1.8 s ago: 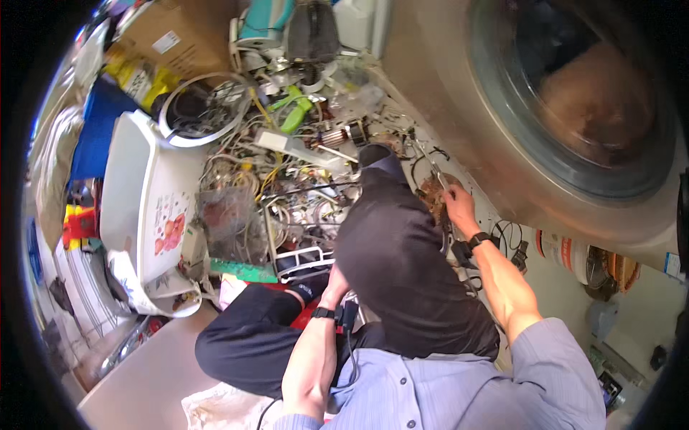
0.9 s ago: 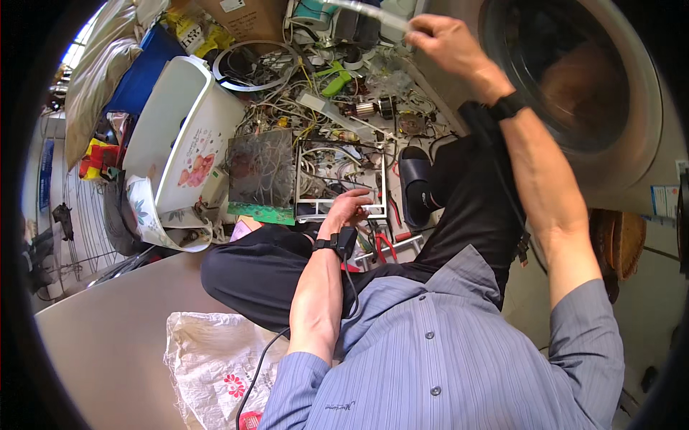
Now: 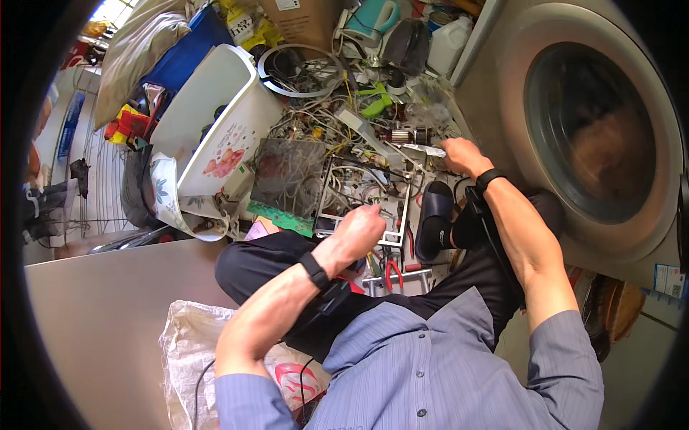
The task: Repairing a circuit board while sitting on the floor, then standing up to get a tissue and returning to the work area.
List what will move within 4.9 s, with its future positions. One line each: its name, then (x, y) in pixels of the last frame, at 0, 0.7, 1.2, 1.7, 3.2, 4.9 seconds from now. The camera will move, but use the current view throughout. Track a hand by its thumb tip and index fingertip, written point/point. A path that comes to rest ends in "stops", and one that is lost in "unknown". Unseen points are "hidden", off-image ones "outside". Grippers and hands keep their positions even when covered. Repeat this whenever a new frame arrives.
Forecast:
long slim silver tool: (426, 149) (349, 131) (340, 108) (330, 81) hidden (367, 74)
left hand: (374, 231)/(372, 229) (385, 250)/(385, 245) (388, 258)/(387, 254) (392, 253)/(390, 249) (398, 249)/(400, 242) (397, 248)/(395, 243)
right hand: (449, 157)/(448, 155) (373, 133)/(375, 133) (356, 118)/(360, 118) (351, 78)/(354, 78) (335, 77)/(337, 77) (380, 78)/(383, 76)

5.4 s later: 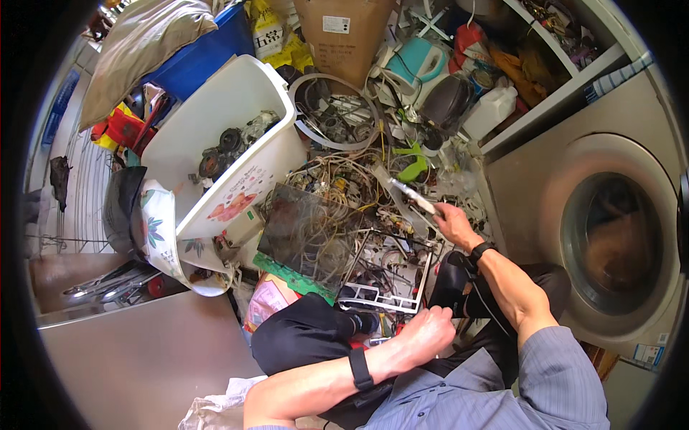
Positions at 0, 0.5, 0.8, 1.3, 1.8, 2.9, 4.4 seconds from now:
long slim silver tool: (416, 198) (388, 204) (378, 194) (373, 190) hidden hidden hidden
dark glass panel with green circuit board strip: (305, 239) (305, 239) (305, 239) (305, 239) (305, 239) (305, 239) (361, 208)
left hand: (439, 335)/(438, 331) (436, 329)/(435, 326) (437, 333)/(436, 330) (437, 336)/(436, 331) (440, 337)/(439, 332) (421, 339)/(418, 335) (422, 347)/(420, 344)
right hand: (438, 216)/(437, 205) (424, 222)/(421, 211) (399, 208)/(399, 205) (380, 196)/(383, 197) (375, 188)/(378, 187) (479, 235)/(482, 225) (436, 218)/(438, 216)

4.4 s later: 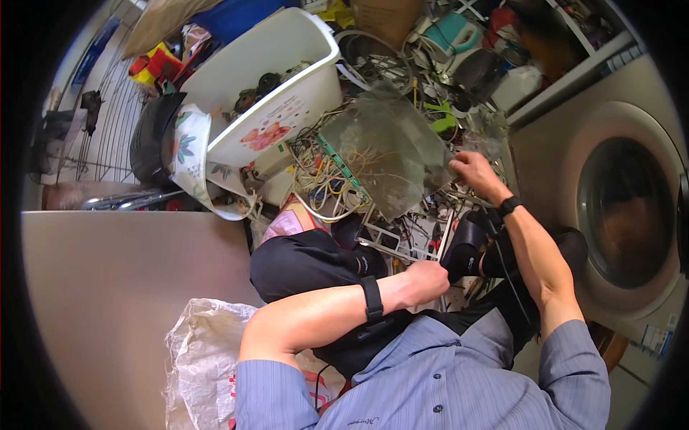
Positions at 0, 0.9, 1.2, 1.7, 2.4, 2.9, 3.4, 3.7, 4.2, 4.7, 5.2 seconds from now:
dark glass panel with green circuit board strip: (385, 150) (410, 175) stops
left hand: (432, 291)/(430, 288) (393, 264)/(390, 262) (386, 264)/(381, 264) (382, 266)/(381, 266) (388, 259)/(386, 258) (407, 274)/(403, 273) (429, 277)/(425, 277) (430, 276)/(425, 278) (367, 288)/(356, 289) (198, 211)/(198, 208) (225, 204)/(215, 199)
right hand: (456, 163)/(458, 163) (424, 260)/(425, 254) (424, 257)/(417, 244) (409, 246)/(412, 244) (432, 230)/(438, 230) (397, 259)/(401, 256) (423, 219)/(429, 220) (467, 178)/(470, 186) (573, 294)/(570, 304) outside unknown

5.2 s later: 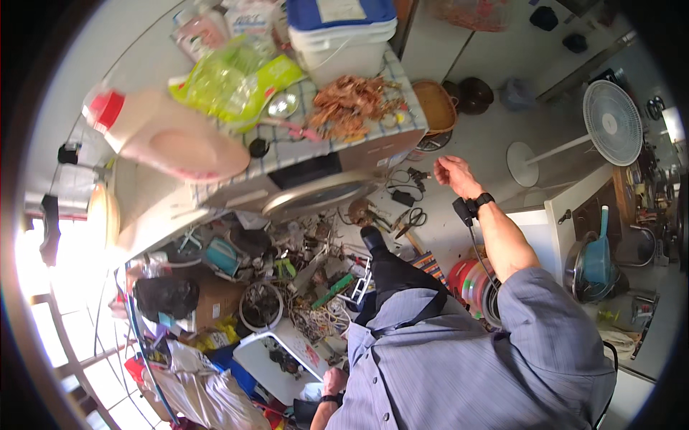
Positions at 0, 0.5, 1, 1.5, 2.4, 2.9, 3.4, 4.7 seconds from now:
left hand: (342, 372)/(342, 374) (339, 354)/(337, 357) (310, 335)/(309, 333) (293, 305)/(289, 303) (407, 166)/(403, 165) (442, 126)/(437, 126) (463, 107)/(458, 107) (477, 128)/(474, 127)
right hand: (438, 160)/(435, 167) (413, 140)/(415, 142) (408, 149)/(407, 147) (454, 258)/(456, 260) (528, 198)/(529, 202) (532, 201)/(532, 204) (531, 200)/(532, 204) (538, 178)/(538, 179)

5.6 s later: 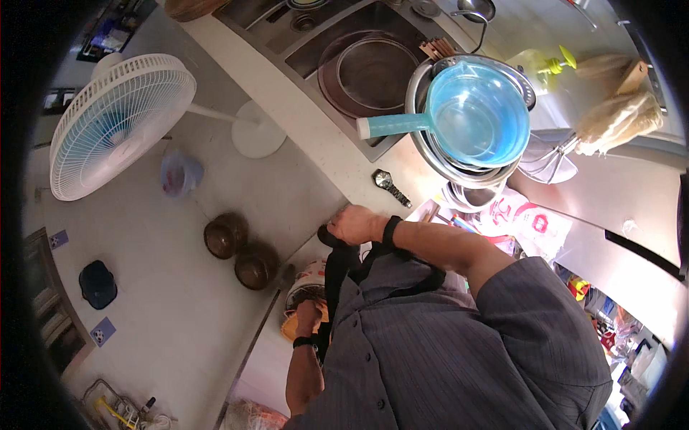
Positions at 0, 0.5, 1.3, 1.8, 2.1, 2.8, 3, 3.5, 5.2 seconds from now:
left hand: (317, 308)/(319, 309) (304, 298)/(298, 297) (288, 299)/(289, 296) (288, 298)/(288, 296) (290, 297)/(288, 296) (296, 287)/(292, 288) (295, 291)/(293, 292) (280, 296)/(280, 296) (161, 234)/(164, 233)
right hand: (342, 237)/(337, 230) (341, 225)/(341, 220) (341, 223)/(343, 218) (341, 222)/(344, 219) (340, 223)/(343, 219) (341, 226)/(344, 221) (343, 225)/(340, 218) (324, 225)/(329, 215) (127, 186)/(130, 183)

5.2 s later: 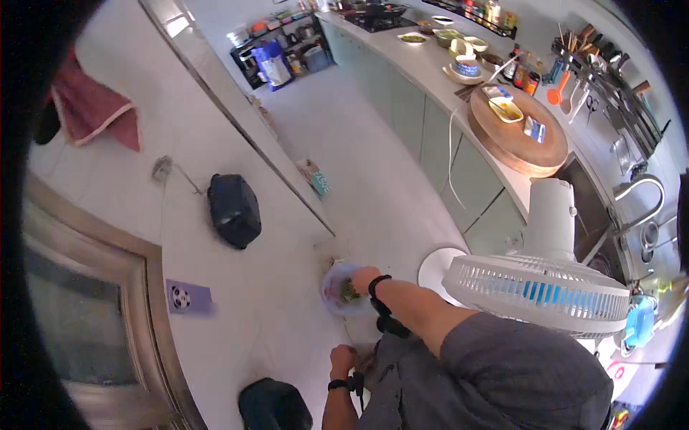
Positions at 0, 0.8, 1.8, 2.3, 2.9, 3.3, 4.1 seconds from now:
left hand: (353, 356)/(354, 355) (313, 309)/(320, 304) (325, 191)/(325, 193) (319, 159)/(318, 161) (298, 121)/(297, 123) (290, 108)/(290, 111) (256, 90)/(256, 91)
right hand: (356, 292)/(356, 289) (414, 254)/(416, 254) (408, 166)/(412, 168) (392, 115)/(394, 116) (345, 71)/(348, 72) (305, 57)/(307, 58) (285, 57)/(288, 58)

